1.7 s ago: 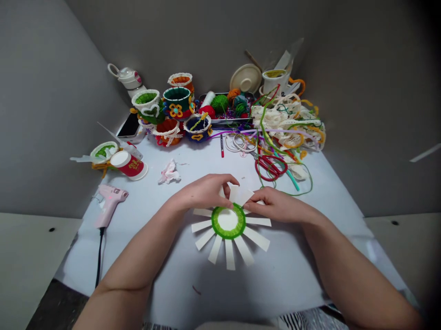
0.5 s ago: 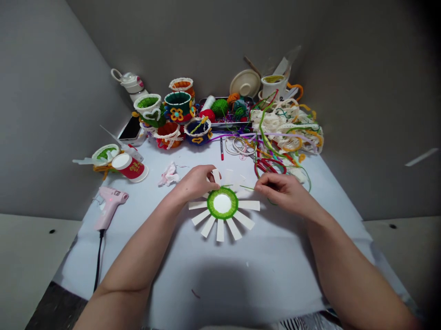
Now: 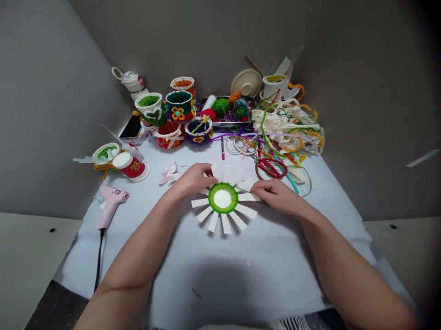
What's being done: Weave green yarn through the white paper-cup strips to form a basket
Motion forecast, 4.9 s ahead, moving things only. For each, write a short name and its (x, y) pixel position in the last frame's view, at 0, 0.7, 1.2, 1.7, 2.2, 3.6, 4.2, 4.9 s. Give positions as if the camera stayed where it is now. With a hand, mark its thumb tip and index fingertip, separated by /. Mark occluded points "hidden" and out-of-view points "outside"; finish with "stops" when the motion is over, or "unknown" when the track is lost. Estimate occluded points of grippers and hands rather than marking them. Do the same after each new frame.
white paper cup cut into strips with green weaving: (223, 198) (224, 216) (226, 203) (220, 199) (219, 193) (221, 188) (231, 219) (229, 212)
green yarn strand: (247, 191) (245, 199) (244, 193) (248, 185) (243, 192) (301, 194) stops
left hand: (218, 181)/(215, 180) (225, 199)/(230, 192) (220, 184)/(223, 181) (214, 181)/(215, 180) (211, 178)/(212, 176) (212, 175)/(211, 172) (231, 203)/(235, 177) (225, 193)/(232, 184)
right hand: (253, 190)/(264, 200) (251, 199)/(261, 210) (256, 187)/(246, 196) (256, 187)/(259, 191) (249, 196)/(248, 205) (244, 193)/(240, 194) (251, 204)/(254, 210) (249, 193)/(245, 196)

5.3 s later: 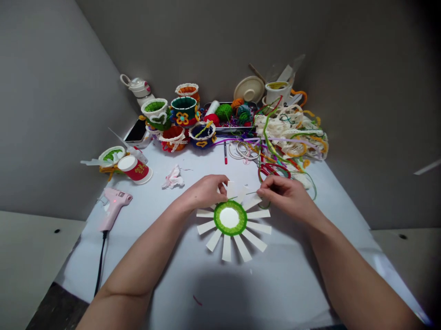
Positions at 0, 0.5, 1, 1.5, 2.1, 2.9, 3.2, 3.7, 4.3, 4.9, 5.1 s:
white paper cup cut into strips with green weaving: (229, 217) (227, 202) (231, 221) (229, 234) (224, 216) (228, 199) (230, 201) (230, 210) (230, 225) (226, 213) (226, 216)
green yarn strand: (251, 193) (256, 192) (304, 200) (297, 202) (248, 193) (308, 200) (309, 200) (308, 200) (305, 201) (250, 193) (251, 192)
left hand: (224, 198)/(230, 192) (219, 187)/(220, 184) (228, 205)/(230, 185) (235, 215)/(248, 203) (223, 196)/(229, 187) (222, 181)/(219, 183) (222, 182)/(219, 185) (222, 192)/(221, 186) (230, 205)/(239, 196) (223, 194)/(228, 185) (224, 197)/(229, 188)
right hand: (258, 192)/(261, 195) (259, 185)/(256, 199) (252, 205)/(264, 214) (249, 216)/(265, 222) (256, 191)/(257, 195) (261, 184)/(251, 199) (259, 187)/(256, 203) (253, 198)/(261, 209) (252, 209)/(261, 219) (259, 191)/(261, 197) (259, 189)/(261, 195)

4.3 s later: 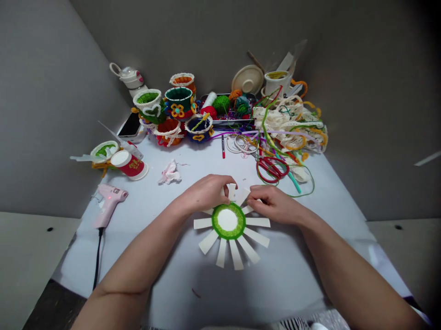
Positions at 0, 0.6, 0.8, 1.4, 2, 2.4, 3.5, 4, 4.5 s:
white paper cup cut into strips with green weaving: (227, 220) (224, 208) (224, 211) (226, 199) (228, 193) (227, 190) (228, 217) (226, 209) (231, 211)
green yarn strand: (304, 194) (248, 188) (249, 186) (246, 194) (307, 193) (250, 181) (244, 191) (249, 187) (309, 194)
left hand: (227, 200)/(236, 190) (221, 189)/(226, 180) (221, 192)/(227, 183) (218, 181)/(218, 178) (220, 177)/(218, 175) (217, 175)/(216, 173) (226, 198)/(234, 188) (222, 190)/(226, 181) (226, 197)/(227, 182)
right hand: (250, 204)/(259, 213) (257, 185)/(259, 191) (257, 183)/(260, 189) (253, 198)/(247, 200) (251, 197)/(245, 193) (258, 180)/(253, 187) (258, 184)/(250, 186) (263, 180)/(262, 191) (252, 192)/(259, 204)

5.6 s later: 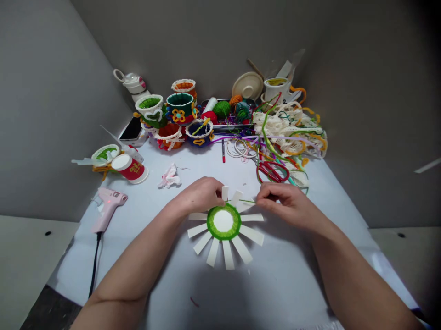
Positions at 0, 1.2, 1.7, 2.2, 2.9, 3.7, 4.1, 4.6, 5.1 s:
white paper cup cut into strips with green weaving: (223, 221) (228, 206) (230, 197) (229, 204) (227, 215) (229, 203) (231, 205) (228, 227) (223, 216)
green yarn strand: (247, 201) (306, 192) (308, 193) (245, 192) (241, 198) (246, 188) (252, 198) (250, 196) (249, 194)
left hand: (222, 202)/(223, 204) (225, 186)/(225, 189) (224, 179)/(222, 182) (228, 189)/(225, 179) (224, 195)/(224, 195) (223, 184)/(221, 186) (224, 186)/(221, 187) (231, 208)/(231, 203) (221, 195)/(218, 195)
right hand: (257, 200)/(260, 206) (261, 183)/(246, 183) (261, 180)/(251, 188) (253, 197)/(250, 203) (255, 194)/(249, 199) (262, 183)/(264, 197) (255, 190)/(253, 202) (249, 205)/(249, 217) (258, 195)/(259, 201)

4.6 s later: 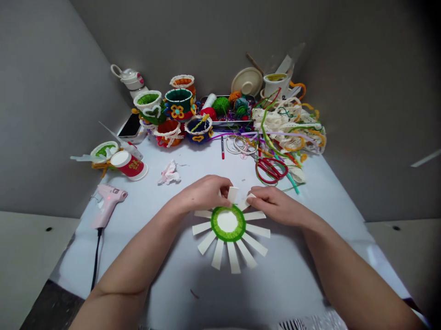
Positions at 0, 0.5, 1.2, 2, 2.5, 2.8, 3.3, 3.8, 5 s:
white paper cup cut into strips with green weaving: (227, 222) (222, 211) (226, 199) (230, 199) (225, 220) (222, 212) (224, 199) (227, 218) (219, 203)
green yarn strand: (249, 191) (248, 190) (248, 190) (248, 191) (250, 189) (251, 187) (245, 195) hidden (236, 193)
left hand: (230, 204)/(230, 199) (220, 191)/(217, 191) (222, 179)/(222, 180) (224, 183)/(222, 174) (226, 199)/(234, 195) (221, 192)/(224, 191) (218, 181)/(217, 180) (229, 201)/(232, 181) (216, 184)/(216, 183)
right hand: (247, 200)/(247, 212) (256, 190)/(258, 196) (250, 199)/(244, 190) (252, 193)/(251, 202) (249, 203)/(247, 207) (264, 185)/(258, 181) (252, 189)/(253, 202) (249, 198)/(256, 212) (249, 199)/(252, 206)

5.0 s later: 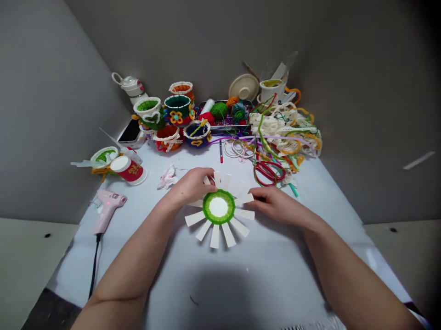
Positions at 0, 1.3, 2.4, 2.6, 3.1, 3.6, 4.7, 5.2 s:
white paper cup cut into strips with green weaving: (218, 207) (223, 216) (220, 215) (222, 210) (224, 201) (227, 204) (223, 212) (226, 209)
green yarn strand: (235, 197) hidden (242, 197) (242, 196) (244, 196) (246, 196) (244, 191) (248, 192)
left hand: (215, 188)/(215, 187) (223, 197)/(222, 178) (218, 198)/(222, 188) (217, 194)/(220, 185) (217, 186)/(220, 180) (222, 192)/(221, 181) stops
right hand: (248, 203)/(251, 210) (245, 198)/(253, 210) (254, 198)/(252, 203) (248, 208)/(244, 211) (249, 198)/(245, 193) (248, 197)/(246, 204) (258, 188)/(254, 197) (252, 191)/(254, 205)

